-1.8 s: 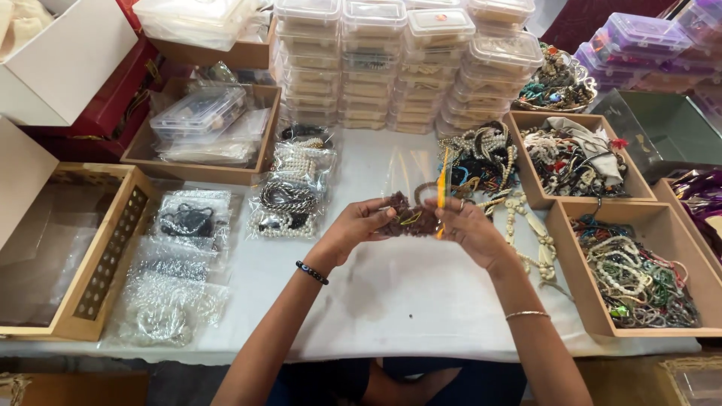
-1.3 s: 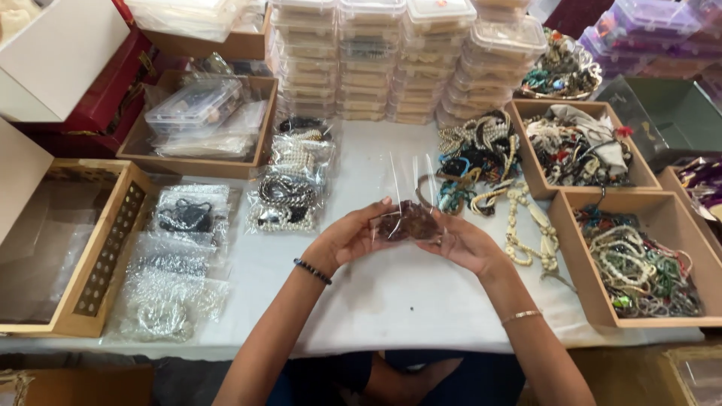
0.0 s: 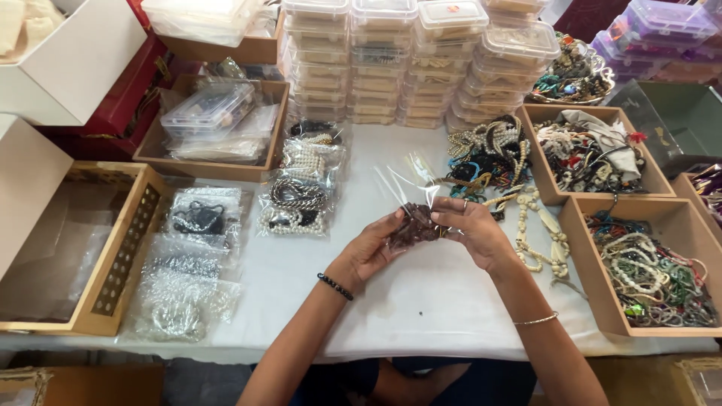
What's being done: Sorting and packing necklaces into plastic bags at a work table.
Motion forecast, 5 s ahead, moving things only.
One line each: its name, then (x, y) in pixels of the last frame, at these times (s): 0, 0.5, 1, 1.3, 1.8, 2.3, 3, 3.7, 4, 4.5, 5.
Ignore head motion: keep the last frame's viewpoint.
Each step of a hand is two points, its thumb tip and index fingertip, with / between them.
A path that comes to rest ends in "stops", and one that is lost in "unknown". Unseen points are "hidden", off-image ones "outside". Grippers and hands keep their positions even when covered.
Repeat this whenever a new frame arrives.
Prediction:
clear bag of dark brown beads: (417, 223) (397, 208) (398, 211) (399, 212) (405, 181) (404, 183) (405, 186) (405, 192) stops
left hand: (399, 210)/(415, 211) (380, 189)/(388, 200) (383, 200)/(390, 198) (377, 194)/(391, 193) (385, 173)/(398, 165) (376, 213)/(386, 206) (381, 208)/(380, 207) (379, 197)/(378, 194) (376, 215)/(374, 201) (376, 206)/(373, 208) (378, 211)/(385, 207)
right hand: (436, 216)/(432, 204) (436, 193)/(422, 193) (449, 188)/(447, 182) (427, 197)/(426, 193) (448, 176)/(445, 172) (445, 208)/(437, 202) (446, 214)/(440, 208) (444, 195)/(435, 192) (440, 213)/(438, 203) (444, 207)/(443, 205) (437, 219)/(436, 206)

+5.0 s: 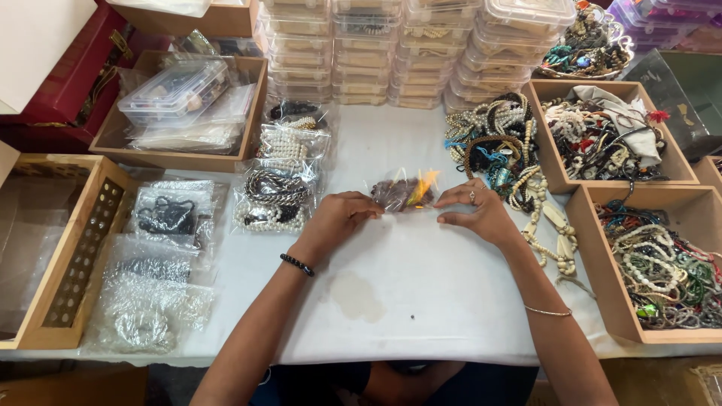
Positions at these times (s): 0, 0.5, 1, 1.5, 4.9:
clear bag of dark brown beads: (403, 194) (408, 195) (402, 193) (402, 192) (308, 119)
translucent lidded box of plastic bags: (164, 6) (164, 6) (164, 6) (164, 6) outside
left hand: (375, 215)/(383, 211) (370, 201)/(375, 196) (367, 189)/(364, 184) (371, 187)/(368, 182) unknown
right hand: (441, 220)/(439, 207) (445, 204)/(449, 195) (444, 187)/(452, 181) (441, 187)/(448, 177) outside

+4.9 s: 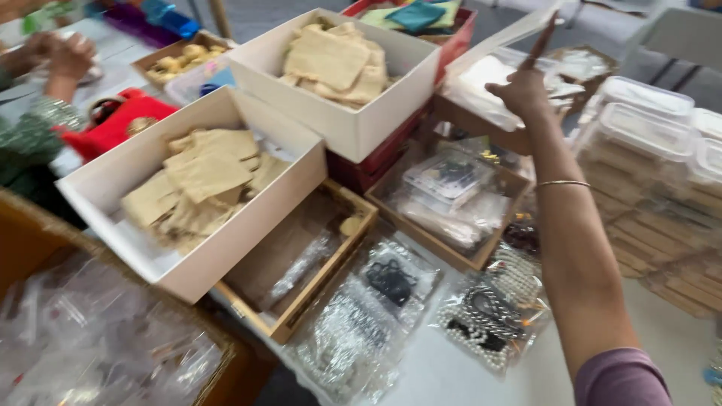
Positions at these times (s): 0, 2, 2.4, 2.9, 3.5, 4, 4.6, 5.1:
empty clear plastic bag: hidden hidden (534, 199) (613, 353) outside outside (444, 399) (464, 395)
empty clear plastic bag: hidden hidden hidden (711, 396) outside outside stops
right hand: (486, 83)/(512, 73) (508, 80)/(514, 77) (582, 211)/(579, 202) (667, 372)/(672, 384) outside (530, 382)/(530, 376) (493, 323)/(495, 313) (623, 374)/(617, 362)

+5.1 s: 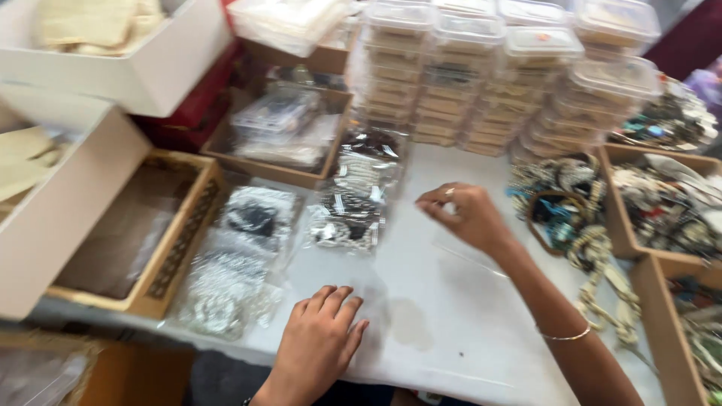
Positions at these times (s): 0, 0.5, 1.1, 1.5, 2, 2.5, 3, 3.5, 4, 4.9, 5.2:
empty clear plastic bag: (474, 242) (492, 231) (485, 241) (487, 232) (475, 223) (470, 214) (440, 197) stops
brown rope necklace: (555, 220) (555, 220) (555, 220) (555, 220) (555, 220) (555, 220) (536, 234) (543, 234) stops
black and cream twisted necklace: hidden hidden hidden hidden hidden hidden (589, 171) (589, 171) (584, 186) (599, 199) (585, 194)
left hand: (366, 322)/(360, 298) (479, 261)/(485, 254) (461, 229)/(467, 223) (491, 262)/(485, 243) (471, 247)/(477, 233) (469, 248)/(474, 231) (459, 232)/(459, 213) (453, 234)/(457, 212) (452, 229)/(453, 210) (453, 240)/(460, 214) (452, 239)/(459, 215)
right hand: (422, 207)/(419, 202) (522, 240)/(509, 230) (503, 249)/(501, 243) (491, 248)/(493, 246) (480, 250)/(489, 246) (481, 250)/(487, 244) (550, 239)/(544, 229) (579, 206)/(578, 182) (572, 205)/(578, 200) (682, 161)/(644, 155) (670, 131)/(629, 167)

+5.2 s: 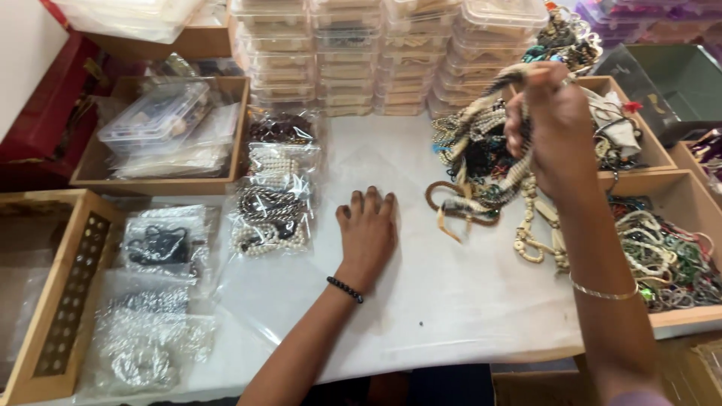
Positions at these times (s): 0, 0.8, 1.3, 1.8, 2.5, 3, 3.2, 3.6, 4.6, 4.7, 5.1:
black and cream twisted necklace: (491, 152) (431, 241) (424, 226) (446, 210) (459, 262) (446, 246) (437, 256) (465, 179) (398, 213) (392, 204) (404, 225)
left hand: (385, 220)/(387, 194) (387, 219)/(387, 194) (390, 220)/(388, 195) (388, 220)/(389, 198) (415, 221)/(415, 202) (424, 234)/(427, 221) (415, 249)/(421, 235) (389, 220)/(387, 231) (342, 174)/(398, 176) (332, 171)/(387, 165) (365, 184)/(395, 194)
right hand: (552, 76)/(525, 117) (480, 253)/(467, 252) (407, 199)/(397, 180) (462, 211)/(459, 192) (461, 221)/(453, 219) (472, 153)/(474, 141) (406, 186)/(402, 178) (544, 89)/(544, 80) (407, 224)/(405, 204) (406, 225)/(404, 204) (414, 204)/(407, 188)

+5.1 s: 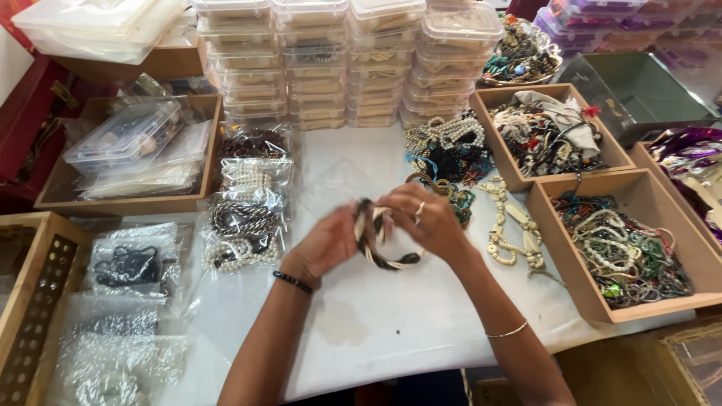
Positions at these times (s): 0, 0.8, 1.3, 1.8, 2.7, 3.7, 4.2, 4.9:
black and cream twisted necklace: (379, 235) (379, 238) (375, 242) (364, 218) (372, 211) (414, 181) (404, 190) (387, 218)
left hand: (340, 196)/(371, 205) (354, 205)/(378, 211) (358, 215)/(372, 222) (339, 202)/(357, 209) (362, 206)/(373, 203) (365, 240)/(360, 227) (356, 227)/(352, 226) (346, 206)/(342, 207)
right hand: (388, 214)/(380, 198) (382, 225)/(380, 210) (373, 216)/(366, 204) (381, 207)/(371, 191) (383, 210)/(380, 186) (424, 173)/(415, 171) (420, 173)/(401, 173) (387, 201)/(377, 204)

